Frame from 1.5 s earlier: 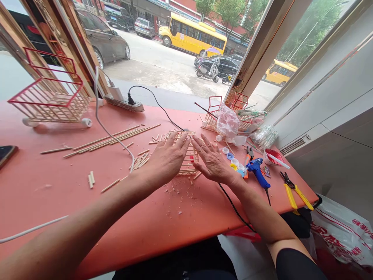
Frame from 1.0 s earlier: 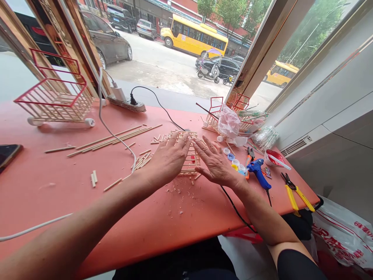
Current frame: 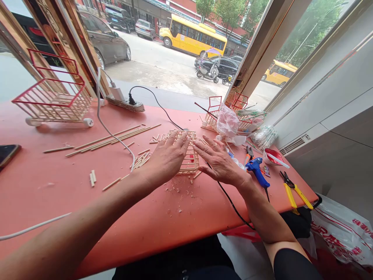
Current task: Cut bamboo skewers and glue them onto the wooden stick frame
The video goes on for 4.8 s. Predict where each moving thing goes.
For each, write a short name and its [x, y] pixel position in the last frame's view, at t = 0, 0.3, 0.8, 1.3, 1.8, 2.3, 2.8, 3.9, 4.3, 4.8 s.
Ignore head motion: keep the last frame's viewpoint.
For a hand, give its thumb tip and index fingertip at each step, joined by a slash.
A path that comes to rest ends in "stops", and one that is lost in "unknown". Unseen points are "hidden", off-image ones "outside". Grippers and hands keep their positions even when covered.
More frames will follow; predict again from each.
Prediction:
left hand: [176, 153]/[189, 139] [176, 153]/[189, 139] [177, 151]/[191, 137] [175, 153]/[194, 139] [175, 154]/[194, 139] [186, 153]/[196, 140] [183, 151]/[196, 140] [178, 151]/[196, 139] [180, 152]/[198, 140] [172, 144]/[170, 145]
right hand: [195, 169]/[191, 146] [194, 179]/[191, 155] [194, 191]/[190, 164] [194, 194]/[190, 164] [194, 194]/[190, 164] [193, 185]/[192, 159] [195, 192]/[192, 166] [194, 169]/[195, 150] [194, 167]/[195, 148] [204, 152]/[205, 140]

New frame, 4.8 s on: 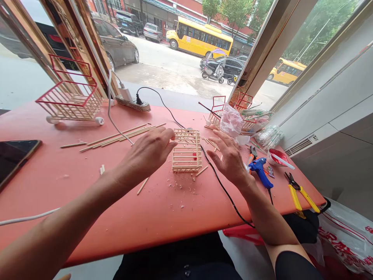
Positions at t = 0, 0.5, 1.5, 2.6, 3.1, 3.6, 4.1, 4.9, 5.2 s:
blue hot glue gun: [258, 167] [258, 167] [258, 168] [209, 134] [201, 130] [199, 130] stops
left hand: [176, 142]/[174, 143] [144, 171]/[144, 175] [163, 147]/[161, 142] [164, 140]/[164, 148] [164, 139]/[165, 149] stops
right hand: [207, 150]/[208, 138] [212, 144]/[210, 135] [257, 174]/[268, 167] [209, 141]/[203, 150] [202, 133]/[201, 150] [199, 132]/[202, 152] [196, 133]/[200, 150] stops

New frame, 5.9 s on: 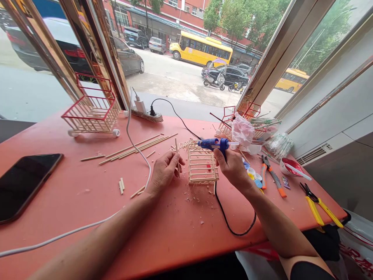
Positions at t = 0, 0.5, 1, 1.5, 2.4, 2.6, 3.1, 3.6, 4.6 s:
blue hot glue gun: [216, 144] [217, 143] [216, 145] [223, 140] [218, 150] stops
right hand: [214, 149]/[219, 163] [216, 147]/[217, 162] [215, 148]/[217, 162] [224, 145]/[218, 158] [218, 152]/[222, 170] stops

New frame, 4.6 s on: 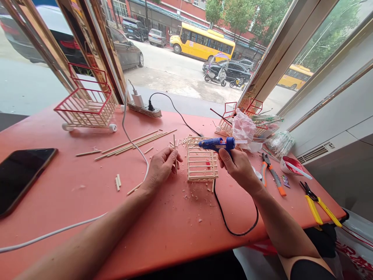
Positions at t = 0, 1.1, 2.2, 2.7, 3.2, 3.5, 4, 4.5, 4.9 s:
blue hot glue gun: [219, 145] [217, 148] [219, 152] stops
right hand: [219, 148]/[223, 166] [216, 151]/[223, 167] [220, 155]/[226, 173] [217, 156]/[226, 172] [218, 156]/[226, 172] [218, 156]/[226, 172] [218, 156]/[226, 171] [218, 158]/[227, 173] [217, 156]/[224, 171]

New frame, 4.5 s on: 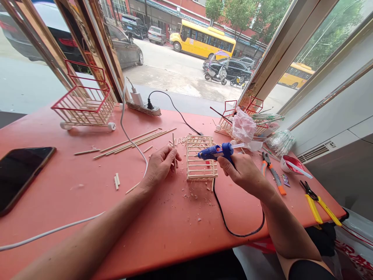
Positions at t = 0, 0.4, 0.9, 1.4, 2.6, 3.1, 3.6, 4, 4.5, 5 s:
blue hot glue gun: [217, 152] [217, 151] [218, 151] [227, 146] [216, 152] stops
right hand: [218, 157]/[226, 172] [216, 155]/[223, 170] [217, 155]/[225, 170] [229, 150]/[231, 171] [217, 156]/[225, 171] stops

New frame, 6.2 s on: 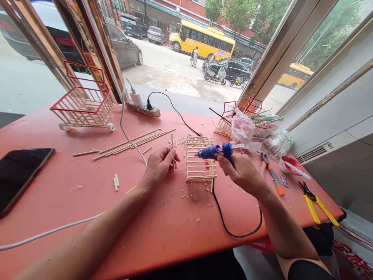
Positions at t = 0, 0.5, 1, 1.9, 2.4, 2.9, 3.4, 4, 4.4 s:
blue hot glue gun: [217, 152] [217, 152] [254, 137] [218, 160] stops
right hand: [217, 156]/[223, 170] [217, 155]/[226, 173] [262, 141]/[238, 161] [218, 164]/[230, 182] [216, 165]/[224, 178] stops

